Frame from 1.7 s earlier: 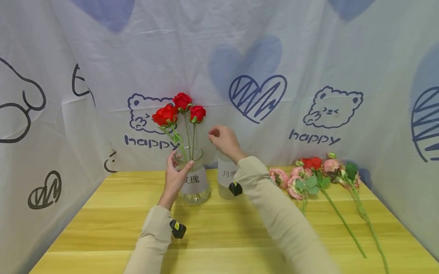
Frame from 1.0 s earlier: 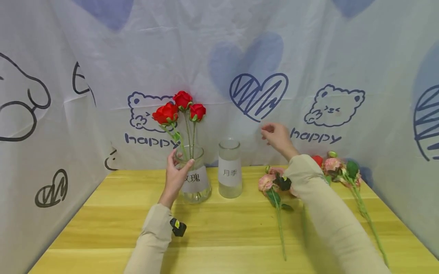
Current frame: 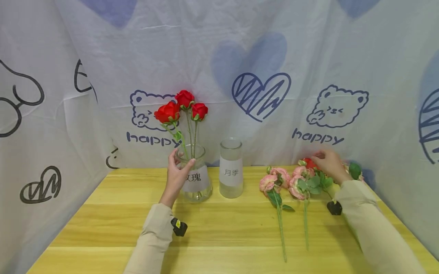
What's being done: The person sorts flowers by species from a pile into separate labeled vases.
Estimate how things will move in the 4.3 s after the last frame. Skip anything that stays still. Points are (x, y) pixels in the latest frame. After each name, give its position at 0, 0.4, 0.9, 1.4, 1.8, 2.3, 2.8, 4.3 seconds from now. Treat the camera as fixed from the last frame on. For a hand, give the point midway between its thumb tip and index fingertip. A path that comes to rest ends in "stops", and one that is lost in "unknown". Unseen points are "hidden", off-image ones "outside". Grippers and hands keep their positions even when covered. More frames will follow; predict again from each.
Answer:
red rose with leafy stem: (325, 187) (325, 187) (325, 187) (325, 187) (324, 189) (324, 188) (328, 175) (330, 151)
right hand: (306, 157) (316, 168) (323, 179) (324, 190) (323, 196) (322, 195) (321, 186) (307, 163)

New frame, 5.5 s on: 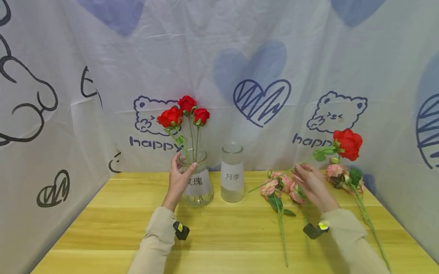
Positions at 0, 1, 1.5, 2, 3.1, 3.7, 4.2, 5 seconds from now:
red rose with leafy stem: (318, 156) (300, 129) (286, 125) (271, 123) (238, 111) (209, 114) (205, 130) (207, 133)
right hand: (291, 163) (272, 136) (261, 131) (248, 129) (221, 130) (203, 136) (203, 139) (240, 137)

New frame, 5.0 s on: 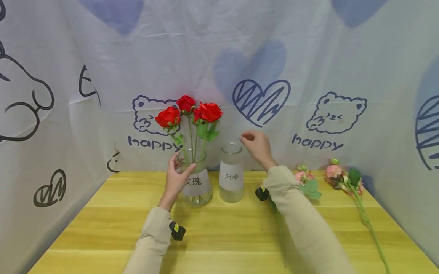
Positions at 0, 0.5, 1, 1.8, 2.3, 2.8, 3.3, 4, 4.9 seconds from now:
pink Chinese rose sprig with pink bud: (271, 188) (271, 188) (271, 188) (271, 188) (271, 188) (271, 188) (279, 202) (272, 198) (285, 173)
left hand: (187, 157) (182, 156) (218, 160) (226, 163) stops
right hand: (239, 137) (265, 144) (277, 159) (277, 190) (276, 199) (276, 208) (274, 214) (274, 213) (283, 190)

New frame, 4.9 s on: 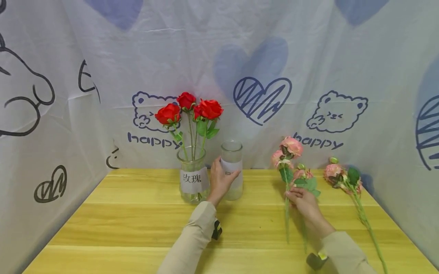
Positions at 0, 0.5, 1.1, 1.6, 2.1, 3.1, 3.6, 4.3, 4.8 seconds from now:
pink Chinese rose sprig with pink bud: (287, 172) (293, 157) (296, 137) (296, 117) (288, 106) (267, 115) (253, 116) (245, 114) (235, 124)
right hand: (283, 188) (284, 175) (283, 155) (278, 137) (268, 124) (252, 132) (243, 135) (238, 136) (238, 136)

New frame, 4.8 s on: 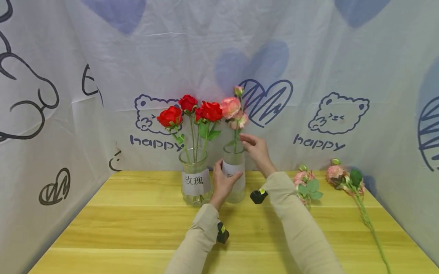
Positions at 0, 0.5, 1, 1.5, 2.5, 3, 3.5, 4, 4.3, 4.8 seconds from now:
pink Chinese rose sprig with pink bud: (237, 126) (237, 139) stops
pink Chinese rose sprig with green bud: (307, 192) (307, 192) (307, 192) (307, 192) (307, 192) (307, 192) (311, 193) (310, 191) (312, 184) (312, 168)
right hand: (239, 138) (249, 141) (262, 143) (282, 152) (303, 186) (306, 197) (301, 205) (303, 205) (302, 200) (299, 185)

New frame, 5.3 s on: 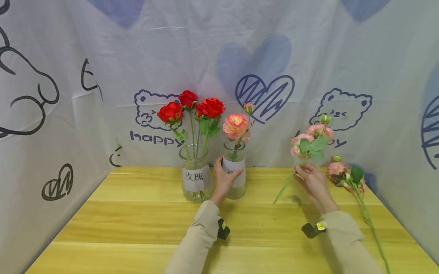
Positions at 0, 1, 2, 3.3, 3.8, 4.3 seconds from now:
pink Chinese rose sprig with green bud: (308, 152) (310, 130) (309, 108) (267, 114) (258, 114) (259, 120)
right hand: (291, 165) (289, 143) (279, 119) (251, 128) (245, 130) (244, 135)

